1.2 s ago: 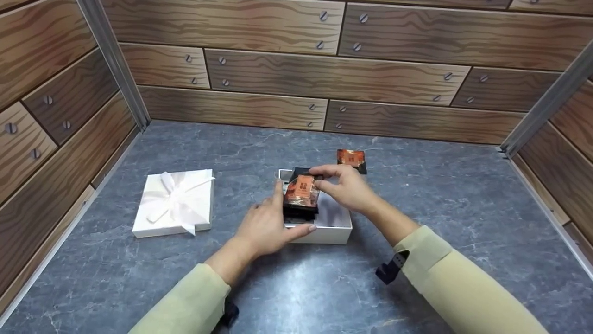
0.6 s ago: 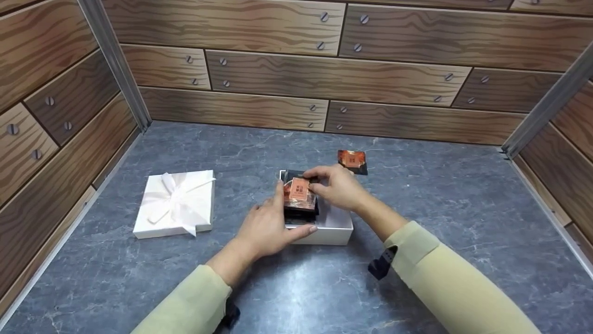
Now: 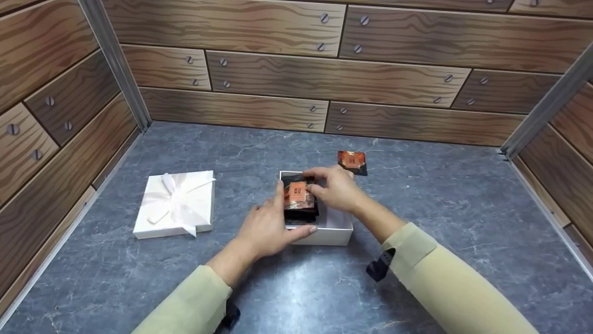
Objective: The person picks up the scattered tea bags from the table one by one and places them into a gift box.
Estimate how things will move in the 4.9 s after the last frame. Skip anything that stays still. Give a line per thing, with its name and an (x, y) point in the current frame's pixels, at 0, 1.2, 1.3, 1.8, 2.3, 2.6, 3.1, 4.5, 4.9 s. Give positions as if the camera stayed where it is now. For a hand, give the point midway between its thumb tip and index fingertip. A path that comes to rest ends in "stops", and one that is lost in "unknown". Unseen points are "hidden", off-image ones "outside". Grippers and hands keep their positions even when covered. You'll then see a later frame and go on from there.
orange and black tea bag: (352, 162) (352, 162) (352, 162) (351, 161) (351, 164) (352, 171) (357, 183) (359, 196) (359, 196)
right hand: (313, 184) (371, 164) (368, 165) (362, 164) (359, 171) (359, 176) (362, 186) (365, 198) (368, 197)

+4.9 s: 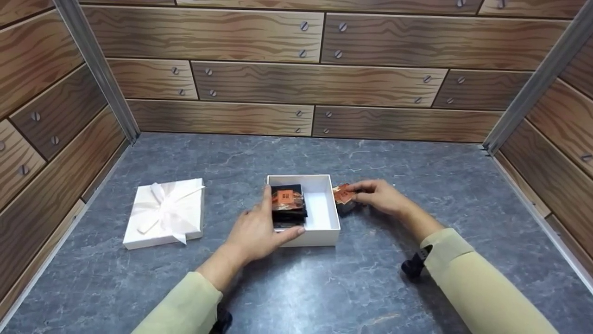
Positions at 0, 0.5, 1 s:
orange and black tea bag: (345, 196) (351, 178) (334, 173)
right hand: (356, 198) (368, 185) (351, 180)

